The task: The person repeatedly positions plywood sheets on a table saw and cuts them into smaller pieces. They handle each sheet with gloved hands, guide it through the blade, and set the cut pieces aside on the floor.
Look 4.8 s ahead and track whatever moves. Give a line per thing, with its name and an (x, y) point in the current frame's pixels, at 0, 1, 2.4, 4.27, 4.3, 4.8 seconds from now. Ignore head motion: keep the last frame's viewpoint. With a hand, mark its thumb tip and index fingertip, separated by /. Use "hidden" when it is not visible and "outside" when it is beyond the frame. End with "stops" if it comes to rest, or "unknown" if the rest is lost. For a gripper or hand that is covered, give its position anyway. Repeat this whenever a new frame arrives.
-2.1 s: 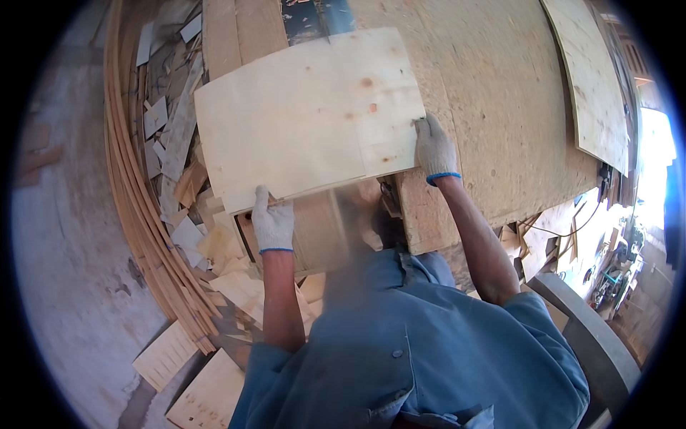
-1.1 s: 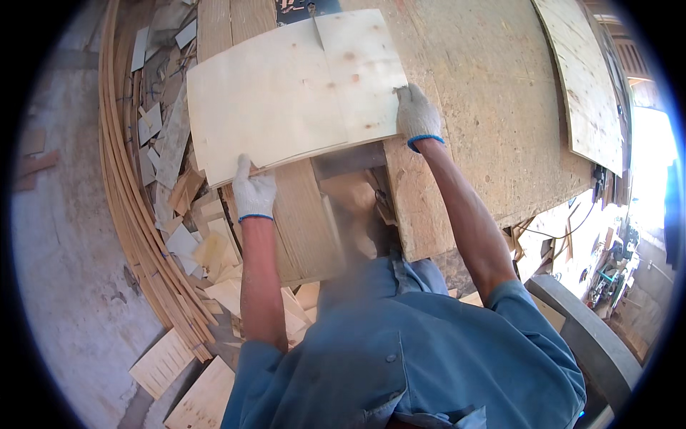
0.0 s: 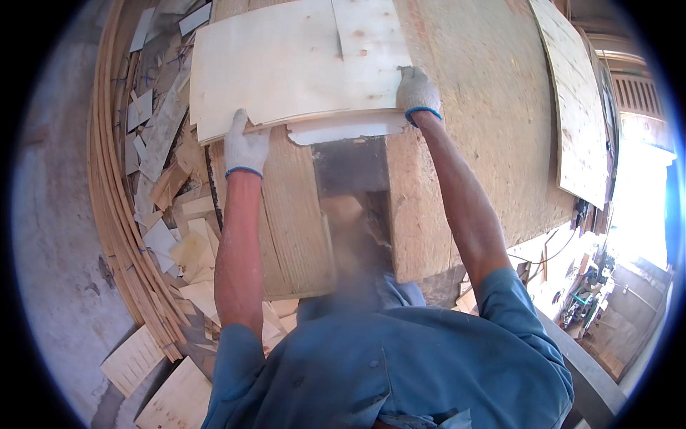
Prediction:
stack of small plywood sheets: (302, 59) (290, 27) (421, 254) hidden hidden hidden
large knotty plywood sheet: (576, 102) (576, 102) (576, 102) (576, 102) (576, 102) (590, 136)
left hand: (242, 111)/(242, 107) (240, 64)/(238, 63) (332, 279)/(332, 274) (531, 175)/(518, 169) (532, 170)/(519, 165) (536, 155)/(529, 153)
right hand: (406, 72)/(403, 72) (394, 35)/(394, 30) (434, 315)/(432, 304) (549, 238)/(543, 233) (553, 234)/(547, 228) (581, 194)/(570, 185)

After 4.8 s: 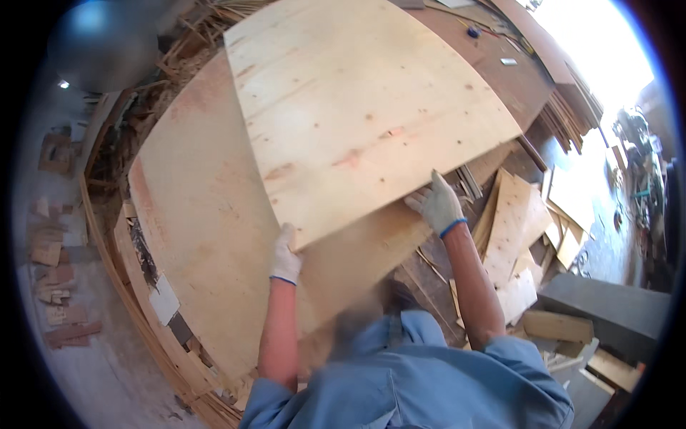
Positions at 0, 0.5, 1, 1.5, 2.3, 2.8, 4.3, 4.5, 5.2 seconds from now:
large knotty plywood sheet: (354, 97) (357, 96) (309, 129) (279, 226) (317, 319) (313, 316) (304, 340) (287, 352) (282, 357)
left hand: (285, 225)/(293, 221) (265, 218)/(274, 216) (201, 272)/(210, 270) (218, 363)/(223, 358) (247, 404)/(256, 400) (276, 414)/(280, 411) (286, 417)/(290, 412) outside/(285, 422) outside/(322, 428)
right hand: (435, 171)/(418, 173) (422, 157)/(413, 161) (345, 236)/(346, 237) (337, 364)/(333, 359) (366, 420)/(370, 414) (372, 414)/(373, 404) (449, 389)/(446, 382) (439, 387)/(436, 378) (400, 419)/(392, 424)

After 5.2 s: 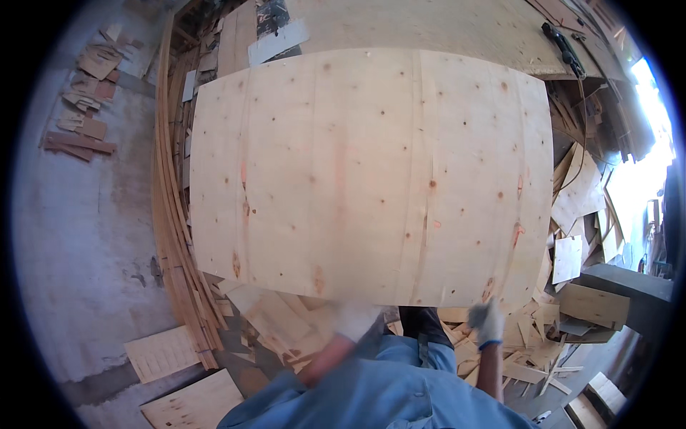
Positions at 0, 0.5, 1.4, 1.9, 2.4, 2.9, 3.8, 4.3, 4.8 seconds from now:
large knotty plywood sheet: (370, 172) (379, 177) (361, 145) (334, 118) (333, 113) (325, 108) (321, 103) stops
left hand: (376, 309)/(376, 299) (337, 308)/(350, 296) (293, 276)/(299, 266) (273, 244)/(279, 234) (270, 241)/(275, 230) (251, 240)/(255, 228) (247, 232)/(252, 223) stops
right hand: (495, 297)/(481, 308) (482, 302)/(476, 290) (530, 200)/(517, 196) (521, 136)/(505, 132) (511, 142)/(496, 139) (512, 152)/(502, 150) (509, 141)/(497, 142) (502, 129)/(491, 132) (501, 134)/(485, 135)

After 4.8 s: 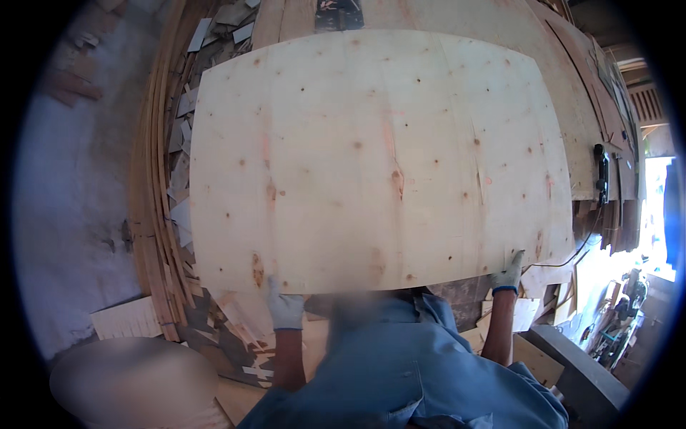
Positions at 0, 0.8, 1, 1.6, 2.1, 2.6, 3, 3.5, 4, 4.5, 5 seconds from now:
large knotty plywood sheet: (379, 156) (379, 149) (378, 149) (376, 142) (376, 135) (379, 134) (381, 136) (383, 150) (382, 143) (379, 143) (377, 124)
left hand: (272, 278)/(275, 265) (270, 268)/(274, 256) (269, 269)/(273, 257) (266, 260)/(270, 250) (263, 254)/(268, 242) (264, 254)/(271, 244) (266, 257)/(269, 247) (263, 276)/(265, 267) (271, 264)/(276, 252) (257, 263)/(264, 250) (253, 241)/(260, 227)
right hand: (522, 250)/(508, 241) (516, 250)/(505, 241) (517, 253)/(506, 242) (511, 251)/(504, 243) (516, 237)/(504, 228) (500, 242)/(509, 235) (516, 229)/(516, 226) (501, 258)/(512, 249) (513, 248)/(503, 237) (521, 249)/(510, 237) (522, 229)/(512, 219)

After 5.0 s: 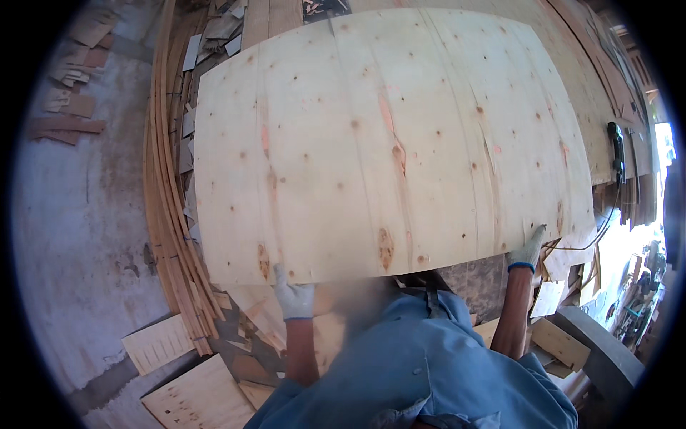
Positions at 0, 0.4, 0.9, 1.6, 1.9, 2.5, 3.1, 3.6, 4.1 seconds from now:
large knotty plywood sheet: (387, 133) (388, 128) (386, 122) (382, 106) (382, 98) (378, 82) (373, 69) (370, 56) (362, 41)
left hand: (277, 266)/(281, 250) (277, 264)/(283, 251) (278, 254)/(283, 240) (277, 234)/(285, 221) (275, 223)/(282, 210) (268, 203)/(277, 192) (268, 180)/(276, 170) (268, 163)/(274, 153) (270, 144)/(275, 138)
right hand: (543, 225)/(533, 214) (543, 221)/(532, 211) (542, 213)/(530, 203) (542, 195)/(529, 185) (540, 186)/(527, 175) (537, 168)/(526, 160) (535, 149)/(524, 143) (531, 128)/(520, 121) (520, 104)/(506, 96)

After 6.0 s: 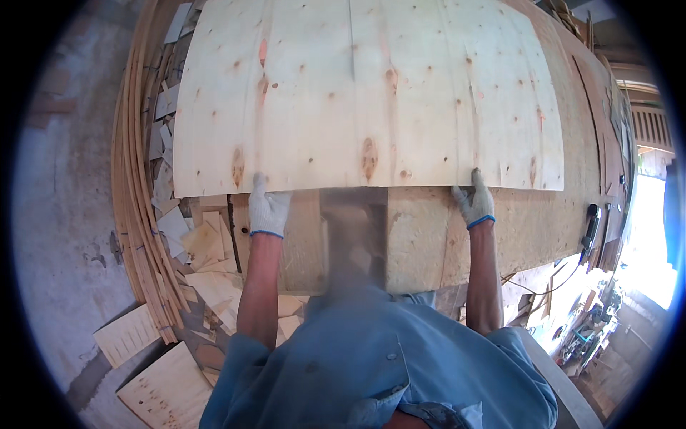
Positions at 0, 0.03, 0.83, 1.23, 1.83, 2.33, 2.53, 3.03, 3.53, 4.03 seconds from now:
large knotty plywood sheet: (370, 75) (369, 74) (370, 58) (365, 54) (368, 45) (370, 39) (366, 38) (364, 33) (361, 28) (366, 8)
left hand: (260, 172)/(265, 162) (260, 171)/(265, 161) (265, 145)/(265, 136) (266, 131)/(264, 121) (268, 115)/(267, 108) (268, 98)/(267, 94) (267, 94)/(266, 90) (267, 84)/(269, 81) (268, 79)/(268, 75) (271, 74)/(272, 69)
right hand: (466, 178)/(463, 170) (468, 175)/(464, 169) (462, 156)/(463, 148) (468, 141)/(465, 137) (460, 135)/(471, 125) (463, 115)/(469, 109) (466, 108)/(468, 104) (473, 96)/(469, 93) (471, 87)/(463, 85) (471, 74)/(467, 74)

